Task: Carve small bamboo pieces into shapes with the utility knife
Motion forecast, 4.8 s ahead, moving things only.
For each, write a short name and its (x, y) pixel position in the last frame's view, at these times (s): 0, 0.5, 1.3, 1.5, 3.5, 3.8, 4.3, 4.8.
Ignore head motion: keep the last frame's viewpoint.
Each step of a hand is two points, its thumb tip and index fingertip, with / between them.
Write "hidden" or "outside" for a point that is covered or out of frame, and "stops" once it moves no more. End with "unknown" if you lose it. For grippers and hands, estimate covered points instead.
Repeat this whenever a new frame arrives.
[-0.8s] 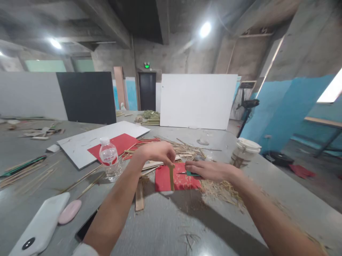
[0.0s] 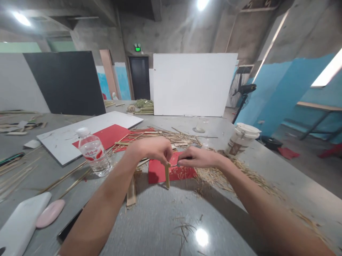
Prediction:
green utility knife: (183, 165) (182, 165) (182, 166) (183, 167) (183, 175) (184, 171) stops
right hand: (177, 164)/(188, 168) (176, 166)/(182, 170) (177, 166)/(187, 169) (178, 166)/(187, 169) (180, 172)/(189, 175) (182, 170)/(189, 174) (180, 167)/(191, 167) (180, 168)/(190, 170)

